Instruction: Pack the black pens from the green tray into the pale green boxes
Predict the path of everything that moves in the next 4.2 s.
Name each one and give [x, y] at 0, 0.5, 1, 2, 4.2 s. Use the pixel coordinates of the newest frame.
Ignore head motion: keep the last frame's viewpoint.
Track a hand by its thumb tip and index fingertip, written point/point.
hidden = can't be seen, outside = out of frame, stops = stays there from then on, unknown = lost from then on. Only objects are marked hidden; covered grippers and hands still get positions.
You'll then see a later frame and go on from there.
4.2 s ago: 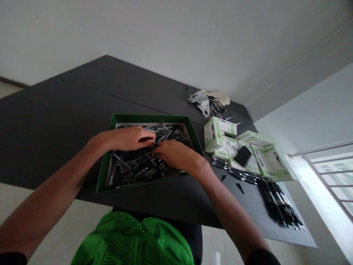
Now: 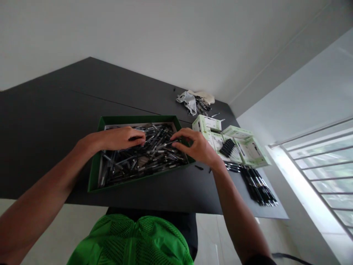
black pen: [172, 141] [252, 138] [239, 146] hidden hidden
right hand: [172, 145]/[170, 142] [254, 132]/[245, 132] [236, 138]/[235, 140] [245, 133]/[240, 133] [225, 145]/[224, 144]

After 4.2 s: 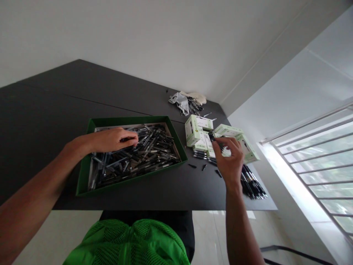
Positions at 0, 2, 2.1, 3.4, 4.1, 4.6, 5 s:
black pen with clear cap: [128, 139] hidden [131, 183] [107, 157] [131, 139] stops
right hand: [214, 142]/[213, 141] [191, 181]/[189, 184] [191, 181]/[189, 183] [190, 181]/[188, 184] [200, 177]/[200, 169] stops

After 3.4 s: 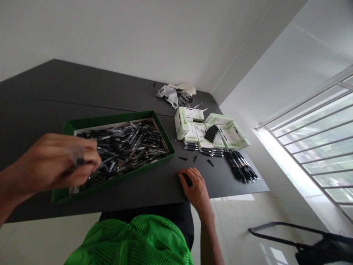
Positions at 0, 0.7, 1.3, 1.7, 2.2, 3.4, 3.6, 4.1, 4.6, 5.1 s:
black pen with clear cap: [79, 160] [109, 138] [110, 134] [112, 137] hidden [94, 127] [86, 124] [97, 131] [104, 136] [109, 139]
black pen: hidden hidden hidden hidden hidden hidden hidden hidden [140, 150] [127, 106]
left hand: [98, 160]/[95, 164] [115, 136]/[110, 153] [114, 141]/[108, 153] [116, 143]/[107, 154] unknown
right hand: [180, 174]/[179, 177] [190, 168]/[191, 161] [189, 169]/[191, 160] [189, 169]/[190, 161] [189, 168]/[189, 161] [160, 142]/[150, 143] [148, 140]/[141, 146] [144, 145]/[143, 144] [145, 154]/[145, 151] [134, 114]/[141, 112]

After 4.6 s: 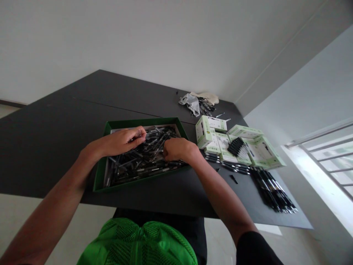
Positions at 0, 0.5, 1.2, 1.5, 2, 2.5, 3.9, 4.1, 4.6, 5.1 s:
black pen with clear cap: [136, 138] [138, 140] [136, 139] [136, 138] [136, 137] [114, 117] [132, 134] [131, 134] [130, 132] [124, 123]
black pen: [163, 154] [162, 113] [143, 119] hidden hidden hidden hidden hidden hidden hidden
black pen: hidden hidden hidden hidden [152, 148] [159, 126] [235, 142] [225, 142] [221, 132] hidden
left hand: [146, 139]/[143, 140] [146, 143]/[144, 144] [146, 143]/[143, 144] [146, 140]/[145, 142] [146, 139]/[144, 140] [118, 112]/[117, 118] [141, 134]/[138, 137] [141, 135]/[139, 138] [140, 132]/[137, 135] [133, 123]/[130, 129]
right hand: [168, 158]/[167, 156] [168, 121]/[173, 119] [140, 130]/[140, 130] [173, 118]/[165, 105] [154, 151]/[151, 150] [163, 132]/[165, 139] [234, 143]/[235, 143] [221, 144]/[221, 141] [220, 134]/[220, 132] [169, 152]/[168, 155]

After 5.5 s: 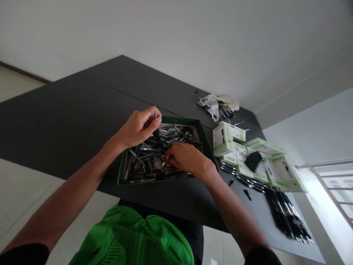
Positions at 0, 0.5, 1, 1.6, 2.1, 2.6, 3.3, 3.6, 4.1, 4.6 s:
black pen with clear cap: [153, 117] [156, 122] [169, 123] [169, 125] [168, 123] stops
left hand: [162, 120]/[157, 125] [164, 124]/[159, 128] [175, 127]/[171, 129] [173, 128]/[171, 129] [172, 126]/[170, 127] stops
right hand: [169, 158]/[165, 161] [165, 175]/[163, 170] [171, 148]/[172, 149] [161, 160]/[157, 161] [168, 149]/[163, 154] [172, 146]/[170, 151] [163, 144]/[162, 149] [160, 142]/[160, 145] [161, 142]/[161, 143] unknown

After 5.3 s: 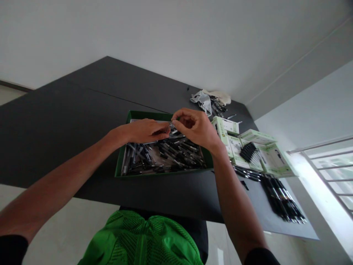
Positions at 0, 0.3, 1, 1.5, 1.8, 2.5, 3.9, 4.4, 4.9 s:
black pen with clear cap: [164, 131] [165, 129] [163, 120] [232, 147] [237, 169] [239, 172] [239, 172] [241, 172] [243, 171]
left hand: [168, 137]/[165, 137] [168, 136]/[166, 135] [169, 127]/[163, 122] [167, 118]/[174, 106] [168, 119]/[174, 110] [167, 121]/[171, 129] [170, 122]/[159, 139] [170, 122]/[159, 140] [170, 122]/[161, 138]
right hand: [174, 123]/[172, 124] [172, 125]/[167, 124] [164, 131]/[163, 127] [228, 156]/[226, 152] [237, 175]/[236, 173] [239, 175]/[238, 173] [238, 174]/[241, 168] [239, 174]/[242, 167] [240, 173]/[244, 167]

